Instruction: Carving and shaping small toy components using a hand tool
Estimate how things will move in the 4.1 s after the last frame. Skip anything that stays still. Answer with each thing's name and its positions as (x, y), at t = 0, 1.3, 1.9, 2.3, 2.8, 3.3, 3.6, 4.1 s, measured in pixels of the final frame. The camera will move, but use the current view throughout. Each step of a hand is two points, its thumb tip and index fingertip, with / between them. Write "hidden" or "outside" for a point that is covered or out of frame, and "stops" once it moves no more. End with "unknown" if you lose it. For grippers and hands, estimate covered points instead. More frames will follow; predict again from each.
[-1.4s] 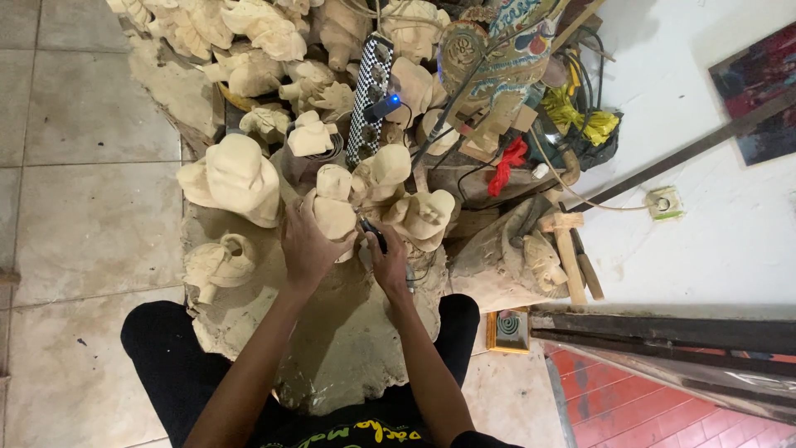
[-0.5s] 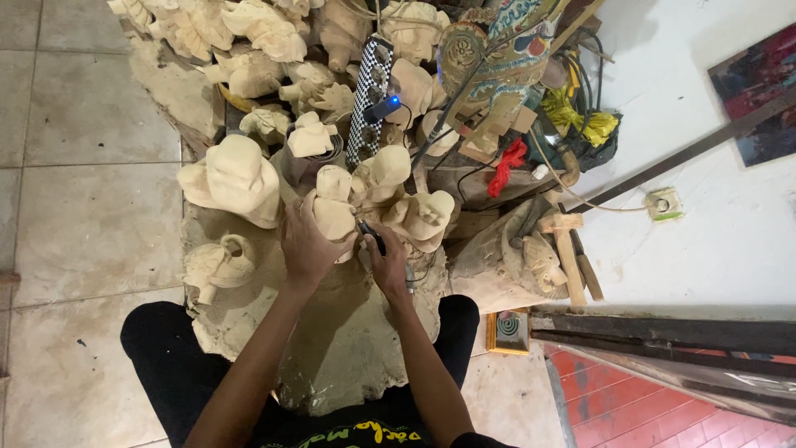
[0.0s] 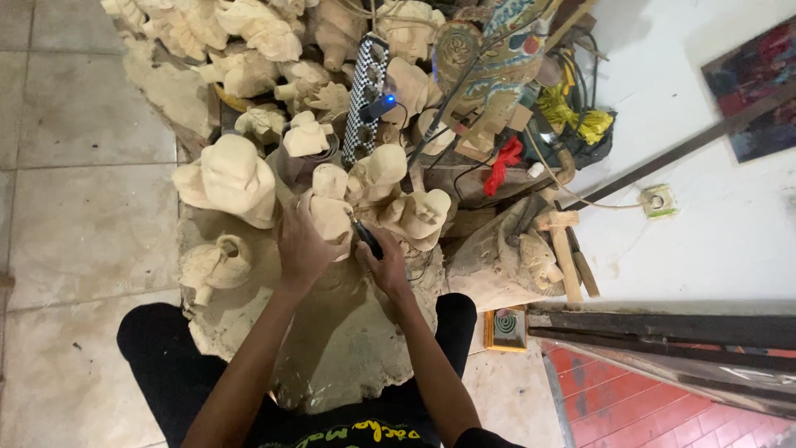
black rotary carving tool: (368, 239) (370, 228) (369, 229) (371, 229) (369, 227) (368, 222) (367, 227) (368, 220)
right hand: (361, 238)/(363, 222) (362, 232)/(361, 212) (362, 231)/(360, 217) (365, 232)/(363, 219) (367, 230)/(362, 218) (362, 224)/(356, 214) (359, 230)/(352, 218) (360, 222)/(352, 211)

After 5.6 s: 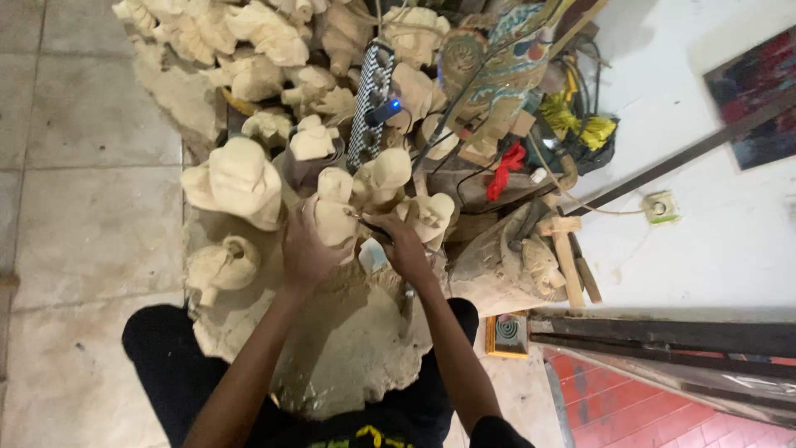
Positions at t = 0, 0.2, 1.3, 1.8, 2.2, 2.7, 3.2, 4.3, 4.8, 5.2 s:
left hand: (354, 239)/(316, 191) (353, 236)/(315, 187) (352, 242)/(316, 190) (352, 241)/(314, 190) (350, 241)/(313, 192) (356, 241)/(314, 191) (349, 277)/(323, 187) (353, 269)/(313, 195) stops
right hand: (368, 234)/(365, 221) (373, 228)/(366, 216) (363, 242)/(359, 233) (356, 236)/(351, 226) (360, 237)/(351, 226) (366, 230)/(360, 215) (370, 232)/(365, 216) (368, 239)/(365, 231) (364, 246)/(361, 237) (356, 243)/(351, 235)

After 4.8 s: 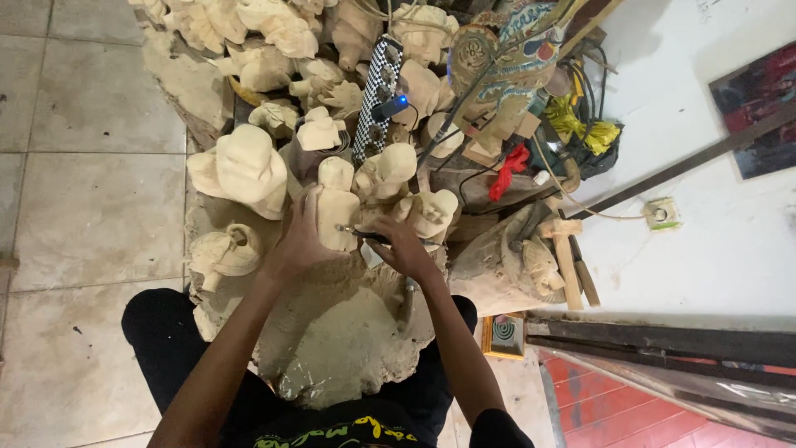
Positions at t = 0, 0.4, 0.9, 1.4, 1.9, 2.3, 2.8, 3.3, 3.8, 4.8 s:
black rotary carving tool: (373, 236) (369, 233) (368, 241) (368, 249) (369, 247) (361, 231) (357, 241) (360, 247) (377, 225) (377, 229)
left hand: (357, 260)/(321, 185) (353, 263)/(319, 188) (336, 265)/(323, 185) (333, 263)/(321, 184) (346, 266)/(320, 185) (321, 220)/(326, 186) (317, 231)/(320, 190) (324, 232)/(324, 186) (338, 259)/(319, 188) (336, 268)/(317, 185)
right hand: (366, 240)/(363, 231) (358, 236)/(354, 229) (356, 245)/(354, 235) (358, 256)/(354, 247) (359, 253)/(356, 244) (351, 237)/(346, 228) (349, 246)/(344, 238) (356, 254)/(350, 247) (371, 227)/(367, 211) (368, 231)/(367, 221)

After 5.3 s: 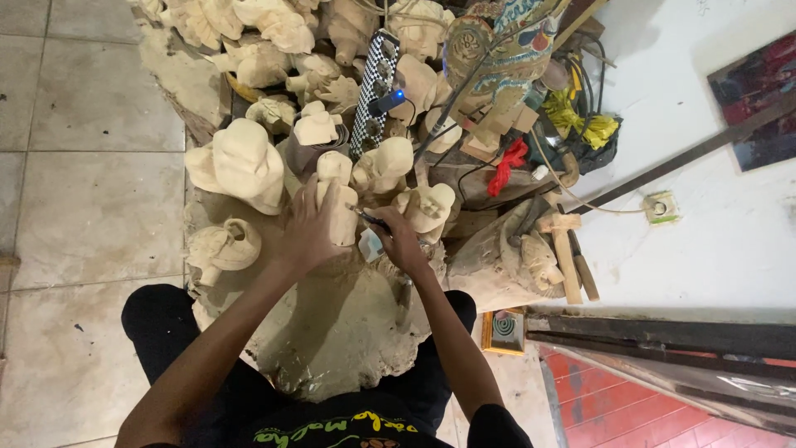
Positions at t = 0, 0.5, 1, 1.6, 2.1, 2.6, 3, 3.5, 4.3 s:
right hand: (367, 227)/(366, 213) (380, 214)/(376, 206) (377, 213)/(371, 202) (372, 210)/(367, 198) (372, 212)/(366, 197) (371, 215)/(365, 200) (369, 218)/(363, 206) (360, 231)/(356, 230) (362, 227)/(360, 221)

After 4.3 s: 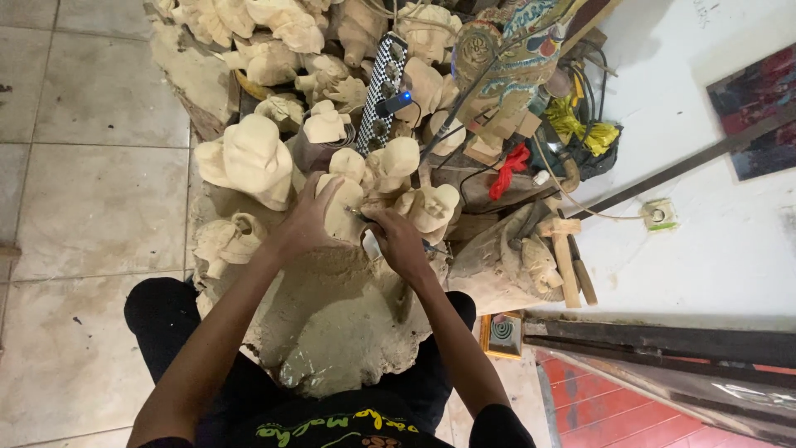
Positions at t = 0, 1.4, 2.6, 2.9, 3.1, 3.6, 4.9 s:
right hand: (369, 223)/(366, 218) (361, 240)/(357, 235) (370, 222)/(367, 217) (372, 222)/(369, 217) (371, 223)/(368, 217) (366, 232)/(360, 226) (379, 210)/(373, 202)

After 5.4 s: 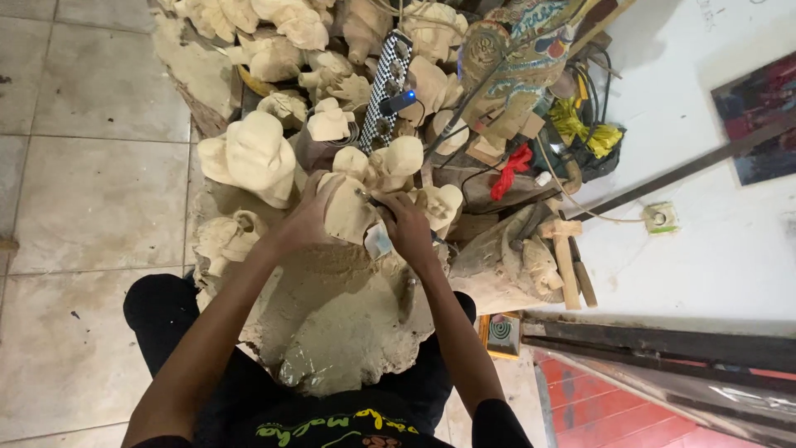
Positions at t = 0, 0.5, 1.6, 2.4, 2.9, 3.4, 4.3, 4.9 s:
black rotary carving tool: (383, 208) (391, 208) (375, 227) (375, 234) (376, 223) (377, 247) (378, 219) (386, 216)
left hand: (356, 257)/(348, 174) (358, 260)/(348, 175) (361, 257)/(349, 174) (357, 258)/(347, 174) (356, 253)/(342, 180) (353, 252)/(340, 181) (343, 249)/(342, 178) (339, 241)/(341, 175)
right hand: (377, 207)/(372, 196) (382, 203)/(380, 196) (368, 229)/(362, 223) (368, 234)/(361, 227) (370, 223)/(368, 213) (370, 246)/(364, 239) (372, 220)/(367, 210) (376, 216)/(373, 205)

